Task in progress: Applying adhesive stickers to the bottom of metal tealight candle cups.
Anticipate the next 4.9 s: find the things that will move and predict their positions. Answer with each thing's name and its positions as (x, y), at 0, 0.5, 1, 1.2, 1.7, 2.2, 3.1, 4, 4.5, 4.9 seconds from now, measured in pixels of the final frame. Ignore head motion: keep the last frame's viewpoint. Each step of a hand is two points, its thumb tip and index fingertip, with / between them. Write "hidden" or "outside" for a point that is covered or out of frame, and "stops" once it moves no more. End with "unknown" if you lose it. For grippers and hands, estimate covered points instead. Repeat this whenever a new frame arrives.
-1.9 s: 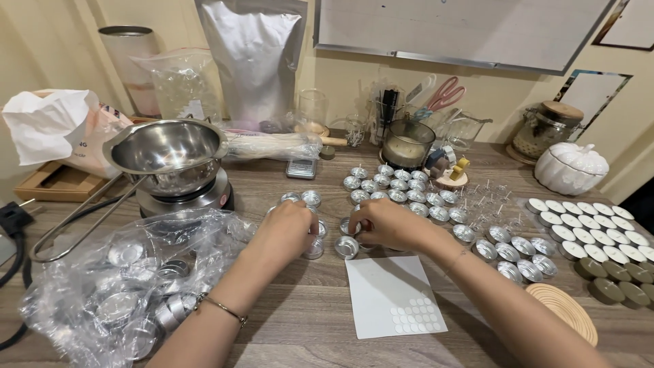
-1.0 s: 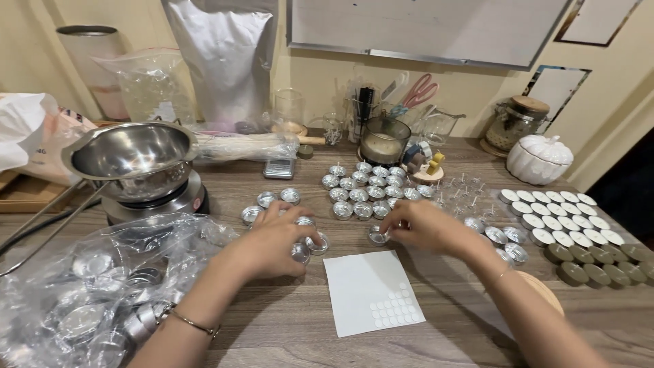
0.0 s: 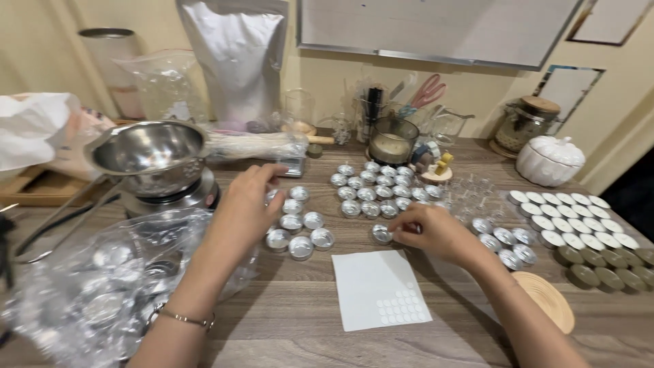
clear plastic bag of tealight cups: (118, 286) (142, 288) (134, 297) (126, 304) (128, 313) (120, 302) stops
metal tealight cup: (382, 234) (340, 229) stops
metal tealight cup: hidden hidden hidden hidden (165, 267) (232, 223) (362, 230) hidden hidden hidden
metal tealight cup: hidden hidden hidden hidden hidden (204, 241) (284, 222) (308, 234) hidden hidden
left hand: (286, 196)/(284, 169) (147, 251)/(148, 248) (136, 284)/(158, 261) (118, 299)/(122, 275) (130, 284)/(139, 254) (196, 235)/(213, 219) (281, 208)/(295, 209) (308, 219)/(322, 227) (323, 228)/(316, 217) (316, 221)/(307, 219)
right hand: (392, 235)/(391, 232) (350, 241)/(347, 232) (189, 264)/(174, 260) (147, 277)/(141, 269) (157, 271)/(157, 264) (233, 219)/(224, 219) (369, 240)/(369, 235) (323, 221)/(313, 215) (329, 226)/(332, 222) (326, 220)/(328, 215)

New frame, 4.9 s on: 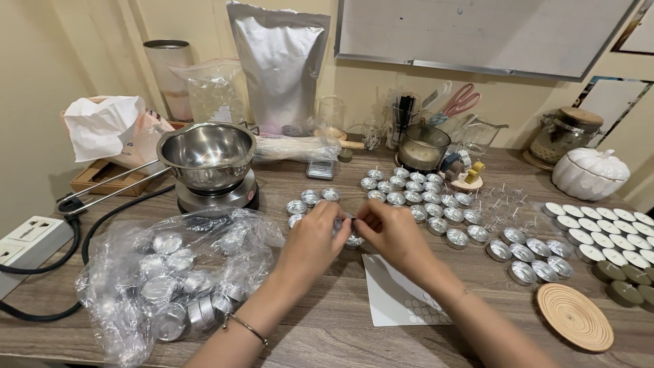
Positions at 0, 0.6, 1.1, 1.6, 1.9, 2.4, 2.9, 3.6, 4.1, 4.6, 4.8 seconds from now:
metal tealight cup: (347, 220) (342, 218) (341, 216) (346, 218) (353, 219) (354, 219) (415, 232) hidden hidden (391, 240) (391, 240)
metal tealight cup: hidden hidden hidden hidden (337, 231) (331, 227) (315, 214) (349, 227) (346, 269) hidden hidden
left hand: (348, 222)/(339, 221) (339, 218)/(333, 215) (338, 218)/(329, 212) (341, 223)/(333, 212) (353, 229)/(350, 209) (344, 221)/(335, 219) (307, 197)/(329, 200) (339, 208)/(361, 225) (245, 219)/(234, 225) (204, 280)/(200, 227) (171, 287)/(170, 233)
right hand: (357, 223)/(358, 218) (348, 220)/(353, 213) (349, 221)/(352, 206) (352, 221)/(359, 202) (358, 224)/(364, 204) (362, 225)/(362, 216) (421, 224)/(420, 222) (349, 224)/(347, 212) (347, 259)/(353, 255) (234, 273)/(217, 267) (238, 255)/(229, 252)

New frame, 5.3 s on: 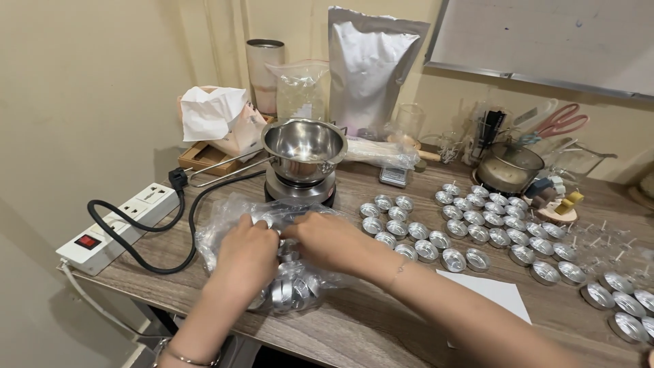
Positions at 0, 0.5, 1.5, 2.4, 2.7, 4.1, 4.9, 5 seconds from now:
clear plastic bag of tealight cups: (274, 256) (285, 252) (283, 251) (269, 256) (279, 253) (293, 255) (273, 257) (276, 251)
metal tealight cup: hidden (309, 223) (390, 282) stops
metal tealight cup: hidden hidden hidden (394, 247) (368, 265) (372, 269) stops
left hand: (263, 259)/(264, 251) (304, 245)/(305, 232) (288, 228)/(285, 229) (383, 239)/(373, 225) (283, 234)/(282, 235) (306, 263)/(293, 229) (260, 239)/(265, 199) (262, 242)/(260, 203)
right hand: (304, 248)/(287, 239) (313, 223)/(312, 221) (386, 280)/(383, 265) (399, 241)/(394, 234) (374, 258)/(364, 243) (418, 254)/(422, 259) (277, 245)/(264, 237) (277, 242)/(261, 230)

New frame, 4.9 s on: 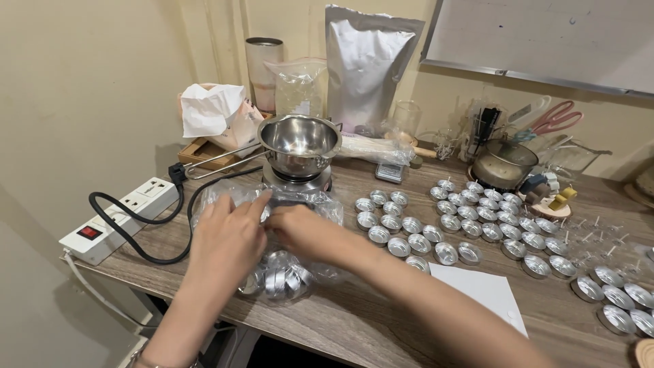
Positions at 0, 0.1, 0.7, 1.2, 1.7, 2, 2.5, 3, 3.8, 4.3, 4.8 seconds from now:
clear plastic bag of tealight cups: (271, 245) (274, 240) (270, 240) (270, 240) (270, 240) (270, 240) (270, 240) (270, 240) (287, 264) (294, 275) (291, 270)
metal tealight cup: hidden hidden hidden (375, 237) (361, 226) (365, 238) (370, 234) stops
metal tealight cup: hidden hidden hidden (411, 217) (440, 219) (431, 225) (392, 290) (380, 281) stops
left hand: (259, 229)/(264, 190) (261, 231)/(259, 194) (303, 241)/(285, 198) (381, 256)/(374, 224) (353, 235)/(351, 213) (351, 247)/(348, 236) (361, 280)/(369, 261) (369, 268)/(372, 251) (292, 269)/(286, 261) (321, 333)/(291, 244) (297, 304)/(286, 246)
right hand: (275, 234)/(263, 227) (276, 232)/(260, 221) (306, 233)/(304, 223) (427, 234)/(420, 230) (447, 232)/(446, 228) (438, 240)/(438, 236) (407, 300)/(403, 295) (393, 303)/(391, 293) (307, 262)/(298, 262) (326, 275)/(288, 245) (326, 288)/(308, 260)

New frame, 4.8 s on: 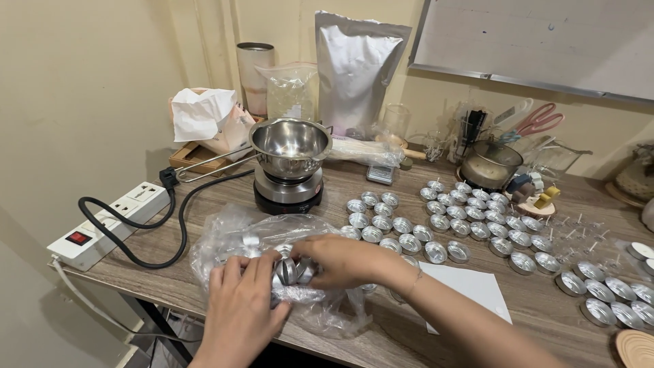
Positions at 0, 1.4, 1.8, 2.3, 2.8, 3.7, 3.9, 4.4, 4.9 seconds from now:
clear plastic bag of tealight cups: (278, 271) (271, 267) (271, 267) (271, 267) (277, 256) stops
metal tealight cup: (293, 270) (337, 239) (350, 240) (433, 201) (411, 198) hidden hidden hidden hidden
left hand: (285, 305)/(273, 248) (340, 258)/(327, 220) (361, 258)/(342, 223) (347, 261)/(330, 215) (303, 261)/(295, 225) (393, 211)/(391, 207) (392, 209)/(391, 207) (395, 215)/(387, 214) (390, 209)/(380, 208)
right hand: (314, 288)/(296, 261) (352, 244)/(347, 238) (367, 230)/(355, 231) (432, 208)/(427, 192) (400, 208)/(417, 198) (399, 216)/(398, 212) (401, 212)/(401, 212) (400, 218)/(402, 212) (400, 211)/(403, 199)

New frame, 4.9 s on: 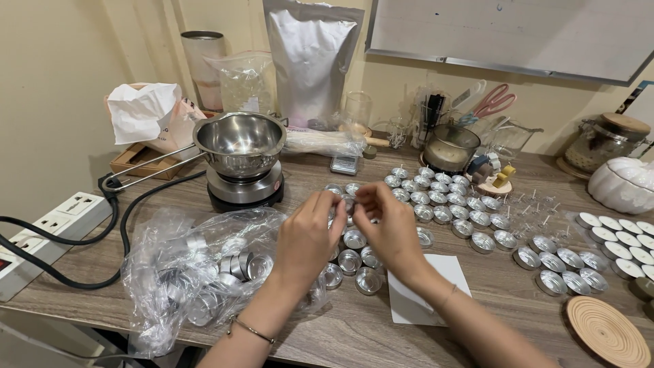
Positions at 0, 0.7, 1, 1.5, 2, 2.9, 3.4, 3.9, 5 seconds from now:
clear plastic bag of tealight cups: (207, 278) (207, 278) (213, 265) (219, 266) (219, 266) (219, 266) (219, 266) (217, 259) (189, 269)
metal tealight cup: (348, 208) (363, 197) (358, 202) (358, 202) (358, 202) (358, 202) (358, 202) hidden hidden
metal tealight cup: hidden hidden hidden hidden hidden (251, 254) (251, 241) (391, 221) hidden
metal tealight cup: hidden hidden hidden hidden hidden hidden hidden (224, 258) (282, 234)
left hand: (345, 206)/(335, 206) (264, 232)/(259, 243) (232, 253)/(240, 238) (250, 251)/(242, 236) (246, 245)/(239, 238) (241, 248)/(242, 240) (229, 242)/(236, 220) (233, 262)/(221, 234) (272, 229)/(275, 217)
right hand: (357, 207)/(360, 194) (359, 195)/(362, 190) (254, 262)/(248, 255) (256, 247)/(253, 237) (255, 244)/(253, 237) (257, 244)/(253, 239) (261, 232)/(259, 227) (398, 214)/(395, 211) (303, 223)/(303, 221)

